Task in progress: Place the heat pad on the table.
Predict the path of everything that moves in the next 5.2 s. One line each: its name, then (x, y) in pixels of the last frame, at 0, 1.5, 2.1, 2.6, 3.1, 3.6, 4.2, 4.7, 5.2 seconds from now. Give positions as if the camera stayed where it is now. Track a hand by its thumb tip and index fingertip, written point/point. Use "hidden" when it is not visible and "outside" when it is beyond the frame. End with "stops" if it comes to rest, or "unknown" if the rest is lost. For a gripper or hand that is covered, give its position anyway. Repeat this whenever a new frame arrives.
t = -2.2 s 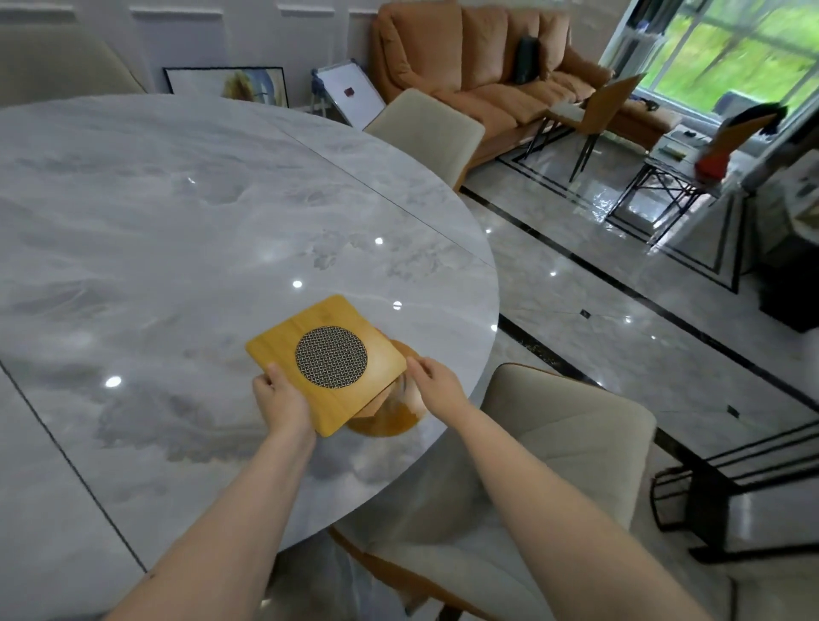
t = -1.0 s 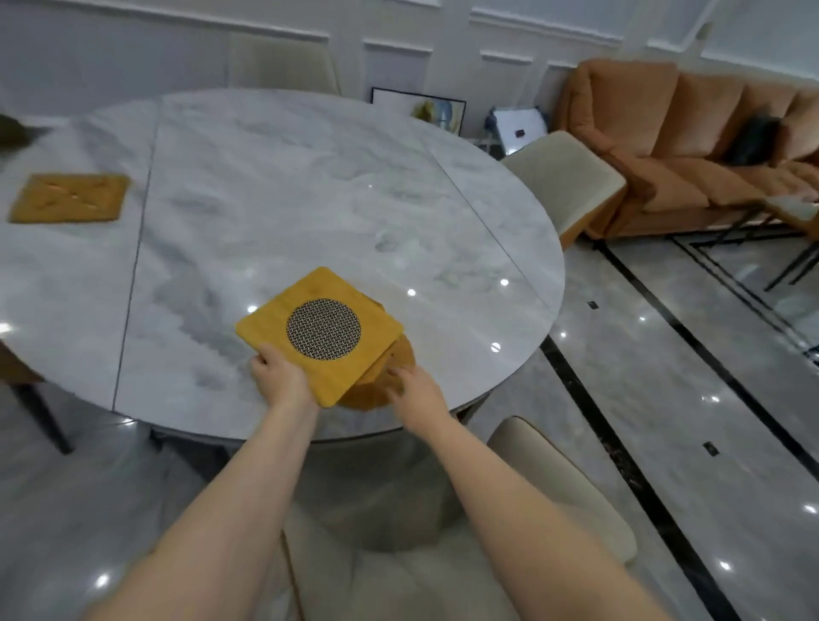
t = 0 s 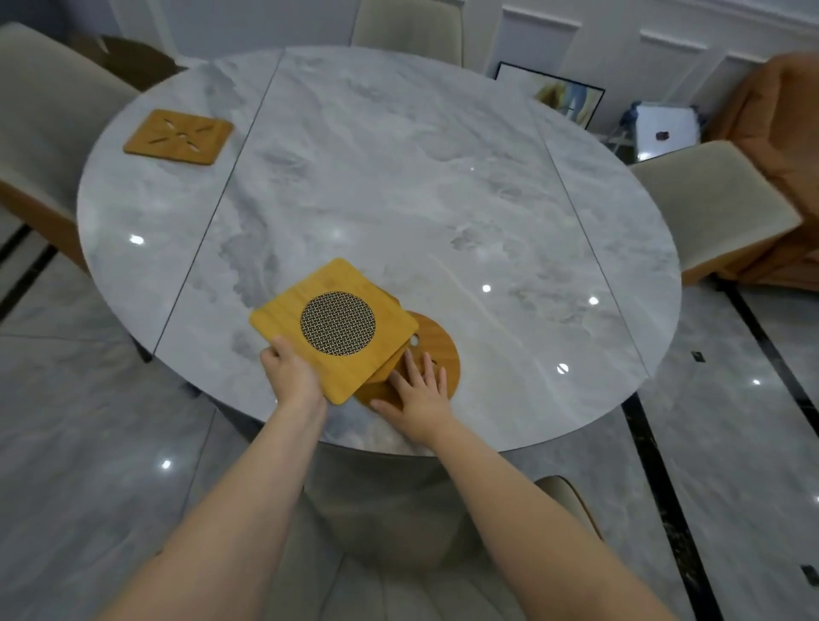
square bamboo heat pad with mesh center: (335, 325) outside (765, 238) (691, 184) (618, 175) (596, 166) (590, 195) (591, 202) (601, 194)
octagonal wooden heat pad with mesh center: (353, 334) outside hidden hidden hidden (613, 182) (624, 219) (621, 218) (615, 222)
round wooden smiley-face heat pad: (406, 362) hidden hidden hidden hidden hidden (646, 215) stops
left hand: (274, 334)/(289, 339) (813, 374)/(779, 382) (753, 218)/(746, 234) (693, 185)/(708, 189) (620, 181)/(630, 183) (613, 193)/(603, 201) (643, 245)/(639, 242) (636, 246)/(638, 239) (634, 246)/(630, 247)
right hand: (373, 396)/(384, 359) outside outside/(811, 251) (731, 175)/(717, 183) (650, 160)/(639, 168) (631, 137)/(624, 142) (617, 170)/(611, 178) (617, 178)/(605, 170) (630, 219)/(601, 193)

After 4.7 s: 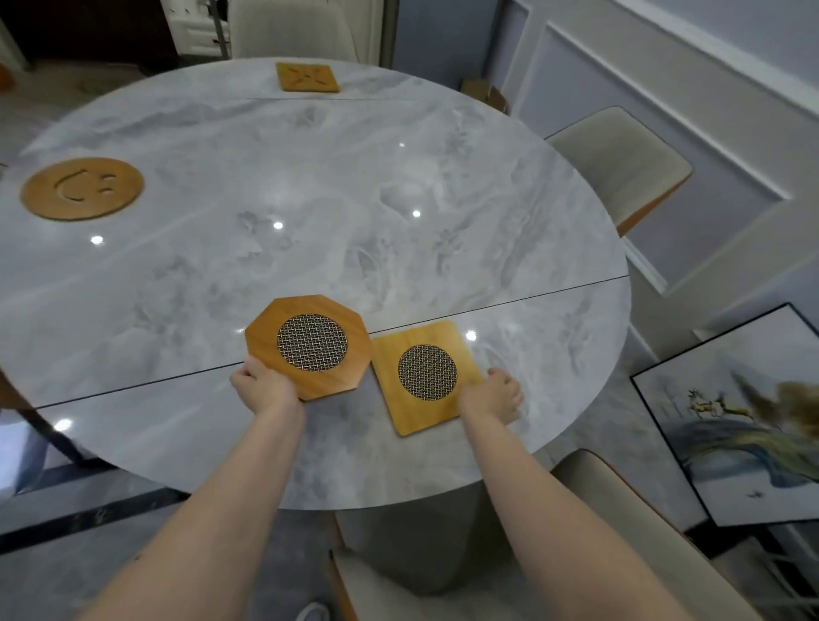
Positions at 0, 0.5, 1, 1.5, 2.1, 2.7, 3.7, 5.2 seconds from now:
octagonal wooden heat pad with mesh center: (310, 344) (314, 347) (318, 348) (318, 349) (374, 346) (638, 382) (719, 221) (542, 169)
left hand: (249, 362)/(266, 366) (251, 361)/(266, 370) (259, 363)/(277, 368) (257, 364)/(274, 370) (311, 350)/(325, 359) (582, 392)/(594, 396) (688, 226)/(691, 231) (536, 183)/(521, 185)
right hand: (469, 383)/(489, 371) (383, 413)/(418, 360) (382, 406)/(418, 360) (381, 408)/(418, 365) (450, 368)/(441, 376) (691, 408)/(680, 398) (755, 236)/(744, 232) (560, 175)/(569, 173)

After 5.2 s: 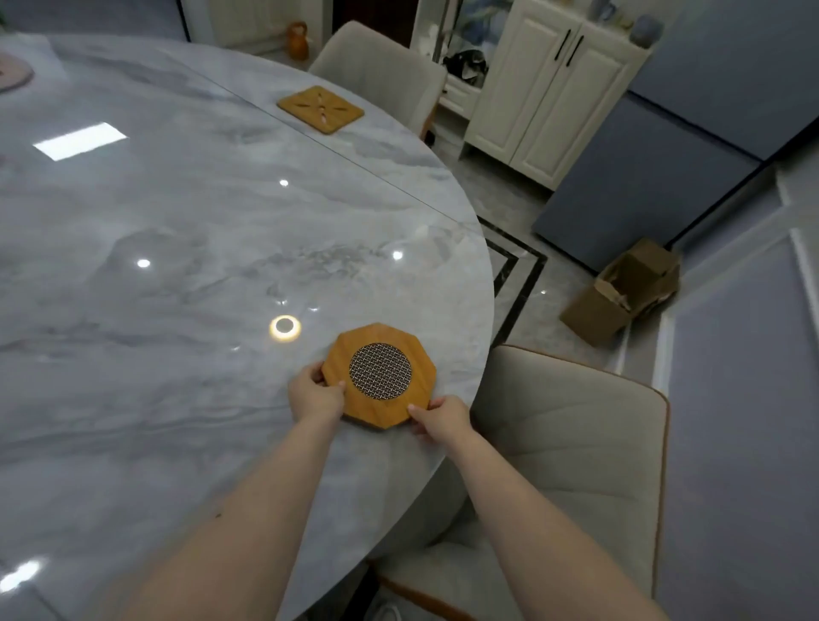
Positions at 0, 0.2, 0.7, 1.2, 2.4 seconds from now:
left hand: (343, 383)/(328, 367) (341, 376)/(330, 358) (332, 376)/(317, 361) (413, 394)/(339, 381) (415, 407)/(347, 394)
right hand: (407, 407)/(413, 418) (403, 406)/(417, 423) (403, 401)/(425, 408) (425, 388)/(413, 348) (418, 394)/(405, 347)

